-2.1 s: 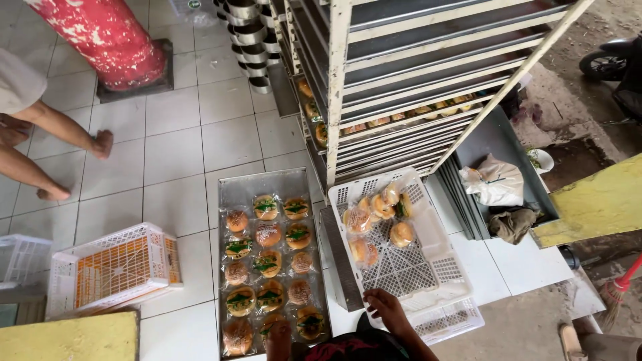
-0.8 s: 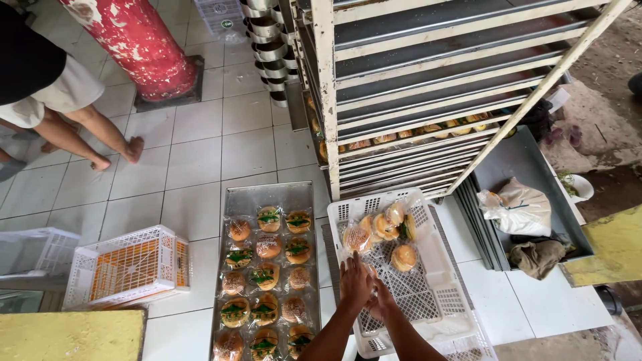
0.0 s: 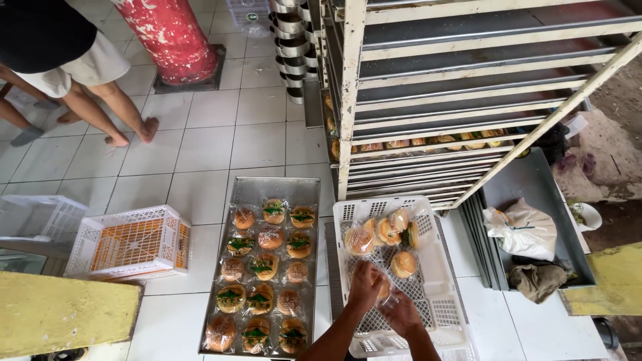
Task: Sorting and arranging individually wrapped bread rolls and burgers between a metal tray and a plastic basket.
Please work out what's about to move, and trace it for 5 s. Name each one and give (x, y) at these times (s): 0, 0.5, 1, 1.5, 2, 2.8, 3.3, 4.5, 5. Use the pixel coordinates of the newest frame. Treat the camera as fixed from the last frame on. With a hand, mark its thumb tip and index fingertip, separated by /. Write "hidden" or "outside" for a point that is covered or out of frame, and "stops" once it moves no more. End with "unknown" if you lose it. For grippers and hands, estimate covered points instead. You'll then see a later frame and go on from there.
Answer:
wrapped bun with white printed label: (379, 288) (378, 277) (319, 266) (263, 285) (222, 260) (227, 185) (233, 190) (229, 184) (229, 184)
left hand: (382, 277)/(374, 270) (374, 275)/(360, 267) (312, 268)/(311, 259) (261, 286)/(259, 285) (220, 263)/(215, 259) (227, 191)/(219, 179) (234, 200)/(228, 186) (194, 320)/(186, 306) unknown
right hand: (393, 292)/(391, 290) (386, 294)/(397, 273) (329, 273)/(336, 256) (269, 298)/(284, 268) (229, 273)/(247, 252) (234, 193)/(243, 185) (245, 202)/(245, 188) (246, 286)/(250, 270) (317, 345)/(314, 331)

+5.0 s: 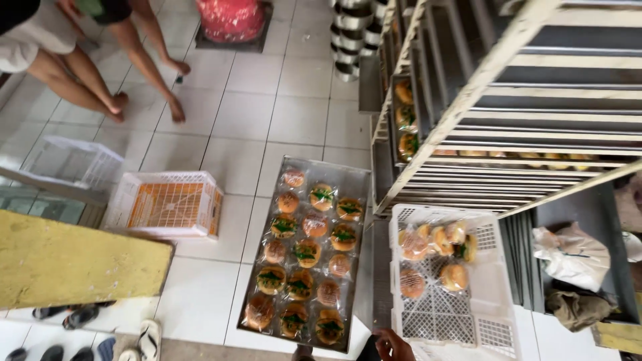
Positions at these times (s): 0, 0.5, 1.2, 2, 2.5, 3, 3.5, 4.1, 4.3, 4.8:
wrapped sesame bun: (453, 277) (453, 277) (453, 277) (441, 257) (436, 268) (442, 279) (439, 274) (408, 264) (404, 258) (371, 240)
right hand: (379, 345)/(376, 330) (433, 340)/(438, 326) (453, 296)/(456, 290) (455, 265)/(464, 263) (453, 273)/(455, 272) (470, 279)/(467, 280) (474, 282)/(468, 272) (437, 270)/(437, 268) (423, 269)/(433, 258) (378, 248)/(391, 224)

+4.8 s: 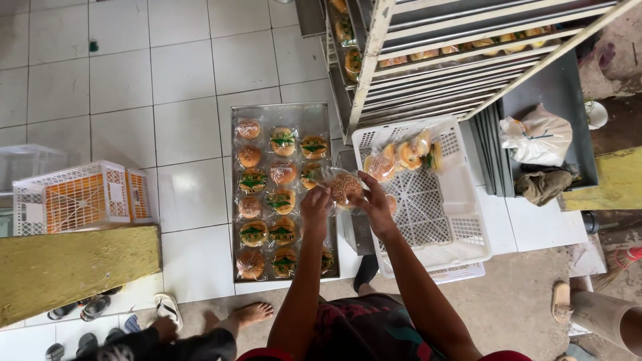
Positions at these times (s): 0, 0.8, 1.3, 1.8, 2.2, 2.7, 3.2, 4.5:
wrapped sesame bun: (345, 189) (311, 119) (312, 117) (313, 123) stops
wrapped brown bun with white print: (389, 205) (389, 205) (389, 205) (389, 205) (389, 205) (389, 205) (389, 205) (410, 219)
left hand: (327, 189)/(325, 187) (295, 121)/(279, 106) (303, 123)/(303, 116) (302, 127)/(294, 118) (325, 163)/(323, 155) (403, 237)/(402, 222) (410, 236)/(395, 229) (415, 220)/(404, 220)
right hand: (347, 199)/(357, 172) (315, 116)/(323, 108) (313, 109)/(319, 101) (316, 118)/(319, 111) (338, 181)/(335, 173) (407, 237)/(406, 236) (418, 240)/(414, 239) (420, 217)/(417, 217)

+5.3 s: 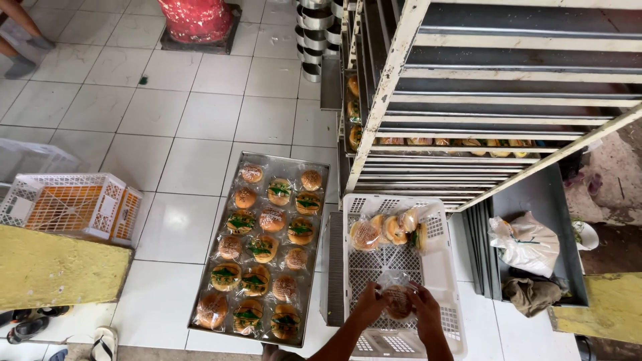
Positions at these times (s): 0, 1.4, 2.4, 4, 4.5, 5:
wrapped brown bun with white print: (397, 301) (273, 221) (276, 170) (267, 171) stops
left hand: (388, 299)/(379, 287) (259, 218)/(258, 213) (270, 171)/(267, 166) (237, 221)/(237, 214) unknown
right hand: (411, 292)/(408, 283) (277, 213)/(283, 208) (278, 173)/(287, 164) (291, 225)/(295, 215) (297, 337)/(303, 326) outside

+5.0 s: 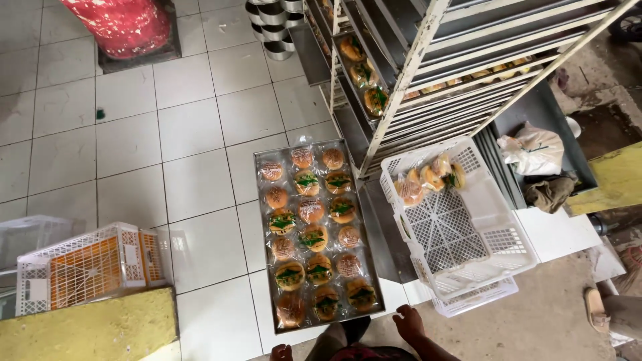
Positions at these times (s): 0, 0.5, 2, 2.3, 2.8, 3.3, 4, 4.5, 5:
wrapped bun with white printed label: (271, 171) (271, 171) (271, 171) (271, 171) (271, 171) (271, 171) (279, 161) stops
wrapped sesame bun: (333, 158) (333, 158) (333, 158) (333, 158) (333, 158) (333, 158) (339, 148) stops
wrapped brown bun with white print: (302, 157) (302, 157) (302, 157) (302, 157) (302, 157) (302, 157) (308, 146) stops
metal tray of wrapped buns: (314, 233) (314, 233) (314, 233) (314, 233) (314, 233) (314, 233) (323, 220) stops
left hand: (291, 341)/(284, 341) (305, 347)/(294, 346) (279, 323)/(278, 331) (283, 324)/(279, 332) (281, 330)/(280, 338) (282, 330)/(282, 336) (274, 274)/(274, 281) (277, 262)/(283, 273) (277, 264)/(286, 282)
right hand: (395, 317)/(397, 312) (403, 323)/(404, 324) (384, 305)/(386, 307) (384, 307)/(385, 308) (383, 311)/(387, 313) (389, 314)/(391, 315) (386, 266)/(389, 266) (384, 243)/(380, 254) (385, 243)/(382, 262)

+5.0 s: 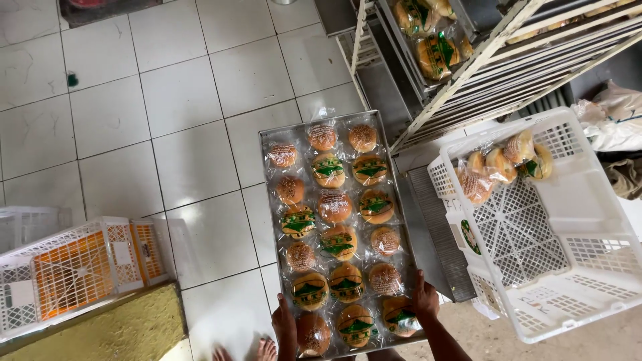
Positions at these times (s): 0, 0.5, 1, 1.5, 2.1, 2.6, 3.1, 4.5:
wrapped bun with white printed label: (283, 155) (267, 160) (252, 172) (233, 200) (126, 200) (98, 130) (129, 5) outside
wrapped sesame bun: (362, 138) (364, 132) (369, 131) (356, 145) (262, 142) (238, 99) outside outside
wrapped brown bun with white print: (322, 136) (316, 136) (311, 143) (292, 167) (184, 165) (158, 107) outside outside
metal tray of wrapped buns: (339, 233) (342, 257) (347, 304) (344, 350) (221, 355) (162, 279) (185, 147) outside
left hand: (278, 295)/(291, 316) (274, 315)/(288, 328) (265, 344)/(285, 352) outside outside (116, 312)/(145, 325) (122, 217)/(155, 242) outside
right hand: (420, 271)/(414, 291) (435, 289)/(428, 314) (457, 312)/(455, 339) (459, 326)/(457, 356) (375, 320)/(374, 344) (315, 294)/(315, 312) (326, 221)/(332, 229) (338, 44)/(318, 68)

